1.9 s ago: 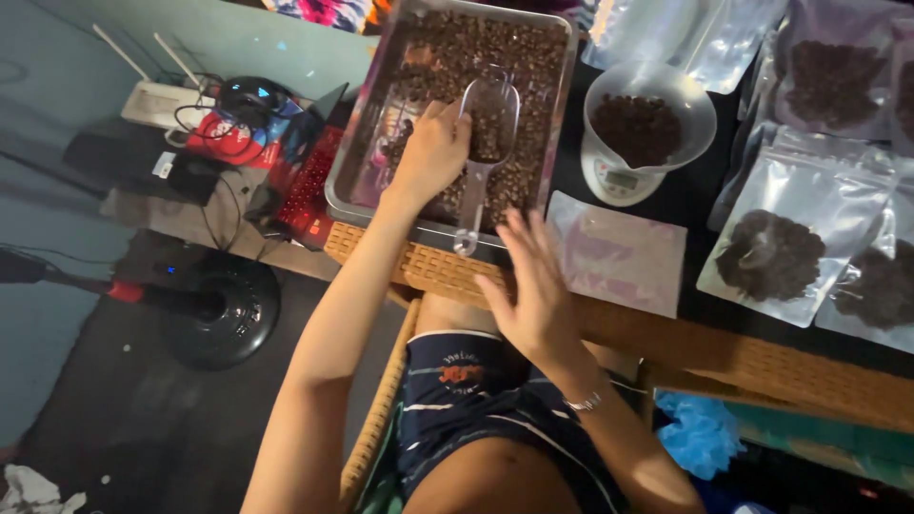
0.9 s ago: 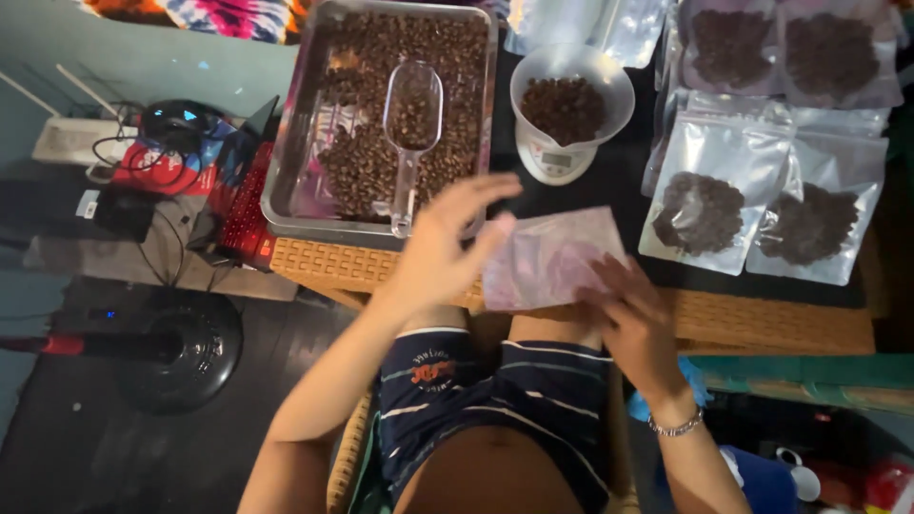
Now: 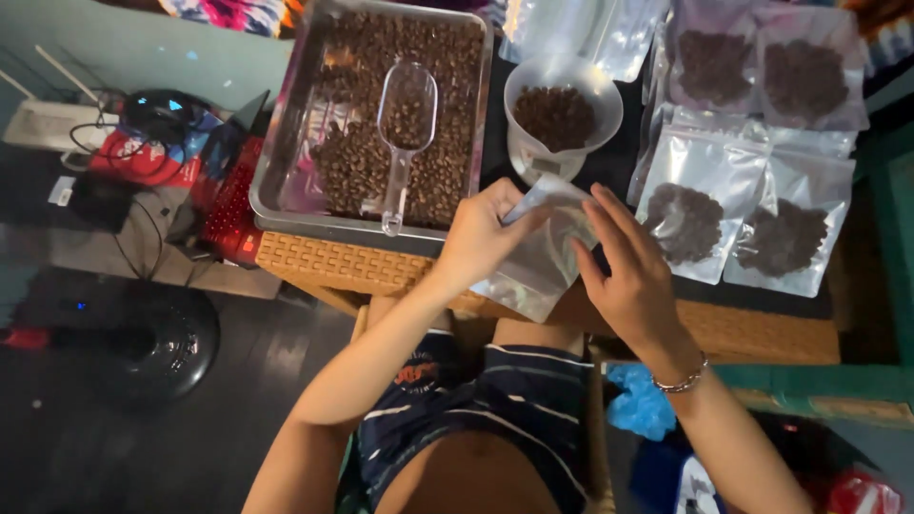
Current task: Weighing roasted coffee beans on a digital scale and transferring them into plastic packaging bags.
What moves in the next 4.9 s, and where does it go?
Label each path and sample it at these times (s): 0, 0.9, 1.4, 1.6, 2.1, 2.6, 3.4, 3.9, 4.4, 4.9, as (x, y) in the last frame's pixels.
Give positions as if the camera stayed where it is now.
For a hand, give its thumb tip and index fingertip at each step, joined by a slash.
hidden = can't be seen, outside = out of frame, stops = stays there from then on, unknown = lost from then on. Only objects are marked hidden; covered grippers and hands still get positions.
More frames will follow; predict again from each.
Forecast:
translucent plastic weighing bowl: (563, 104) (563, 104) (563, 104) (563, 104) (563, 104) (563, 104) (582, 77) (600, 69) stops
clear and silver zip pouch: (540, 250) (540, 252) (531, 267) (533, 271) (543, 267) (550, 237) (571, 189) (571, 187) (574, 193) (573, 195)
left hand: (547, 213)/(527, 215) (530, 200)/(543, 204) (534, 208)/(545, 205) (551, 216)/(557, 210) (563, 201)/(588, 225) (538, 171)/(574, 197) (535, 131)/(584, 150) (534, 143)/(582, 148) (534, 138)/(586, 143) (532, 138)/(584, 140)
right hand: (569, 237)/(581, 203) (574, 197)/(576, 187) (558, 222)/(566, 208) (561, 237)/(568, 235) (567, 220)/(553, 207) (623, 95)/(635, 86) (631, 92)/(630, 59) (652, 83)/(651, 60) (658, 88)/(669, 56) (658, 90)/(673, 55)

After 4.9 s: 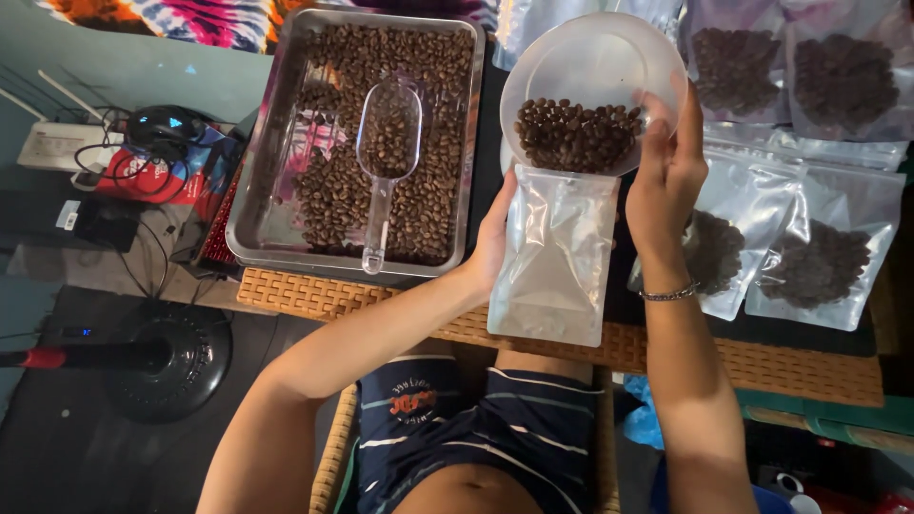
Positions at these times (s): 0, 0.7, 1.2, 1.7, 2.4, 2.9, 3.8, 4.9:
translucent plastic weighing bowl: (594, 96) (598, 97) (603, 99) (604, 99) (606, 100) (609, 104) (608, 103) (611, 124)
left hand: (518, 174)/(577, 173) (516, 171)/(580, 171) (517, 174)/(575, 174) (514, 174)/(568, 170) (511, 173)/(561, 159) (510, 173)/(556, 155) (515, 174)/(573, 178) (507, 173)/(569, 169)
right hand: (659, 122)/(678, 77) (664, 123)/(688, 78) (669, 124)/(699, 82) (671, 124)/(702, 79) (676, 126)/(707, 83) (680, 133)/(714, 85) (677, 133)/(714, 91) (689, 158)/(729, 125)

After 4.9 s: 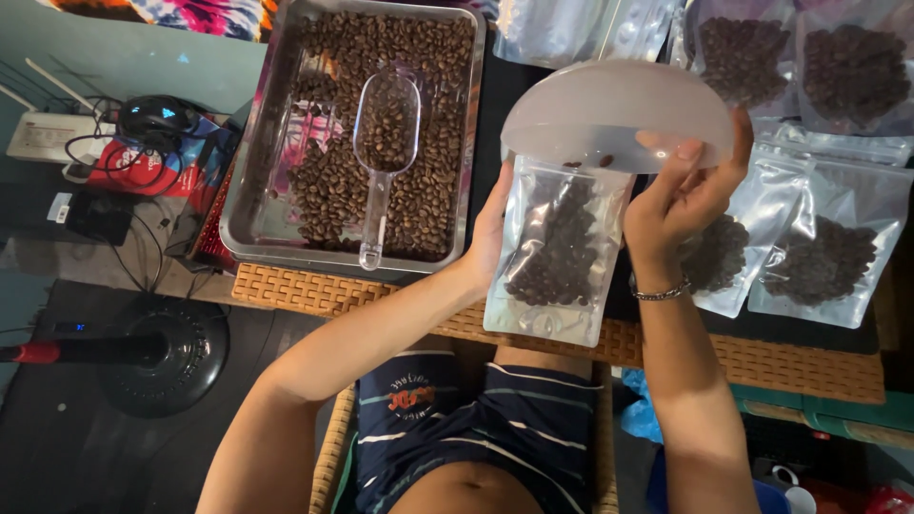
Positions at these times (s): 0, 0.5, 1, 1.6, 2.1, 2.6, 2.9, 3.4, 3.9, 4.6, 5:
translucent plastic weighing bowl: (618, 117) (633, 106) (601, 84) (561, 114) (562, 104) stops
clear and silver zip pouch: (557, 253) (559, 253) (568, 259) (569, 264) (562, 239) (558, 163) (578, 155) (568, 151) (568, 190) (562, 199) (553, 203)
left hand: (508, 167)/(572, 163) (511, 168)/(581, 178) (533, 185)/(574, 179) (535, 175)/(587, 201) (516, 143)/(584, 160) (505, 92)/(516, 71) (570, 130)/(566, 85) (568, 135)/(552, 109) (548, 126)/(548, 114) (572, 135)/(559, 123) (568, 147)/(562, 133)
right hand: (696, 152)/(739, 118) (692, 138)/(742, 112) (644, 118)/(660, 97) (609, 128)/(629, 110) (640, 118)/(652, 93) (612, 166)/(619, 106) (616, 140)/(632, 127) (583, 151)/(622, 119) (628, 129)/(625, 153) (617, 142)/(608, 139) (592, 151)/(598, 157)

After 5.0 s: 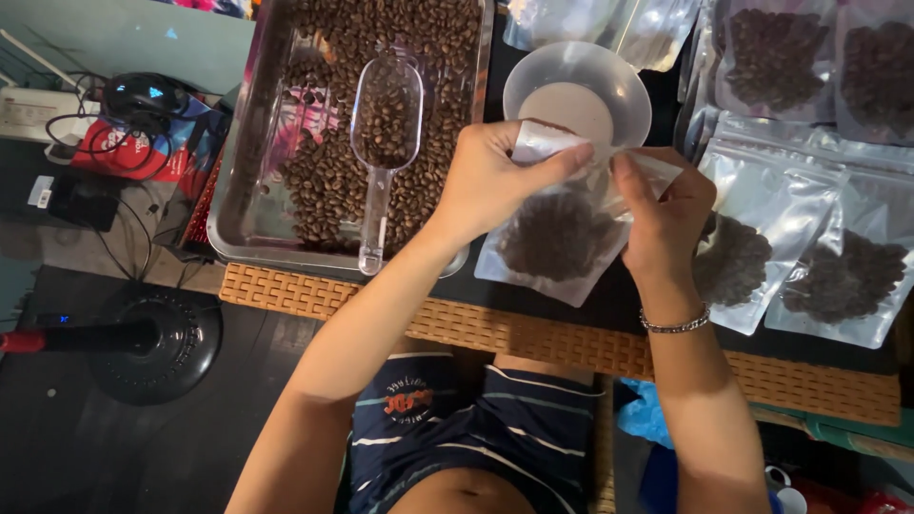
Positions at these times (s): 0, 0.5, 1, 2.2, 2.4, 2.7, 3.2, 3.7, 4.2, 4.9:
clear and silver zip pouch: (566, 214) (569, 210) (574, 207) (824, 80) (802, 76) (790, 84) (781, 97) stops
zip pouch of coffee beans: (747, 243) (747, 243) (747, 243) (747, 243) (747, 243) (747, 243) (747, 243) (738, 261) stops
left hand: (585, 156)/(579, 139) (589, 166)/(580, 148) (575, 128)/(572, 172) (750, 117)/(741, 54) (750, 107)/(755, 78) (743, 111)/(731, 96) (753, 113)/(733, 59) (754, 216)/(763, 188) (677, 339)/(656, 242) (700, 334)/(671, 235)
right hand: (610, 158)/(615, 164) (596, 153)/(605, 163) (607, 148)/(620, 154) (851, 70)/(897, 39) (820, 73)/(906, 22) (812, 82)/(857, 48) (818, 226)/(874, 199) (701, 313)/(746, 270) (707, 312)/(751, 273) (715, 316)/(757, 275)

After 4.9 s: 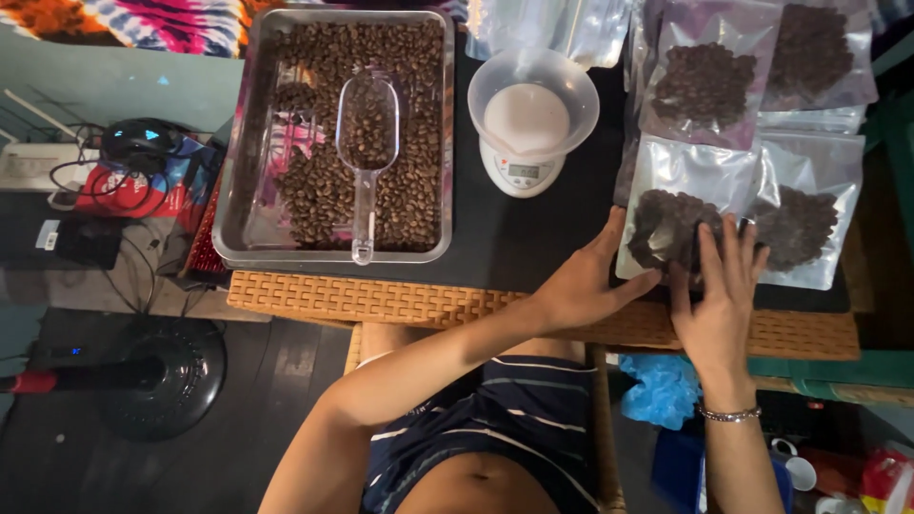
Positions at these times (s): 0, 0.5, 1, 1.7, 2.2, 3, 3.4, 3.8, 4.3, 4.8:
clear plastic scoop: (367, 136) (367, 136) (367, 136) (367, 136) (379, 152) (414, 182) (415, 233) (412, 220) (411, 168) (416, 157)
zip pouch of coffee beans: (683, 214) (639, 215) stops
left hand: (656, 277)/(626, 200) (496, 275)/(475, 282) (373, 223)/(336, 186) (385, 212)/(343, 173) (379, 236)/(367, 214) (301, 155)/(302, 138) (334, 99)/(336, 84) (406, 92)/(420, 88) (412, 111)/(420, 136) (333, 62)/(340, 102)
right hand: (676, 269)/(704, 226) (699, 259)/(714, 225) (573, 246)/(571, 226) (588, 122)/(588, 103) (399, 245)/(368, 206) (446, 172)/(459, 160) (411, 210)/(420, 194) (386, 270)/(394, 255) (393, 243)/(397, 240) (418, 252)/(427, 254)

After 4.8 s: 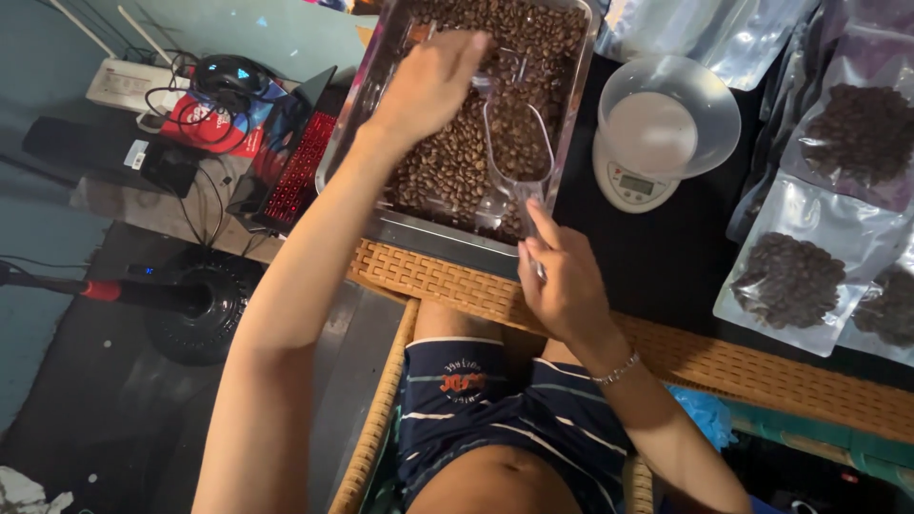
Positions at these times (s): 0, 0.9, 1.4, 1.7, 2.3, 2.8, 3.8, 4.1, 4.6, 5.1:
clear plastic scoop: (520, 148) (502, 173) (511, 148) (527, 137) (515, 185) (516, 183) (739, 123) (745, 108) (795, 98) (757, 121)
left hand: (483, 39)/(472, 80) (508, 130)/(511, 134) (511, 31)/(525, 27) (472, 35)/(473, 64) (460, 185)/(462, 155) (529, 153)/(528, 121) (670, 61)/(698, 42) (696, 64)/(708, 43) (659, 72)/(648, 31) (610, 97)/(598, 85)
right hand: (521, 249)/(526, 252) (511, 258)/(518, 267) (526, 257)/(539, 266) (547, 260)/(558, 262) (545, 273)/(554, 284) (544, 284)/(552, 286) (895, 245)/outside (902, 159)/(860, 155) outside/(911, 126) (909, 116)/outside

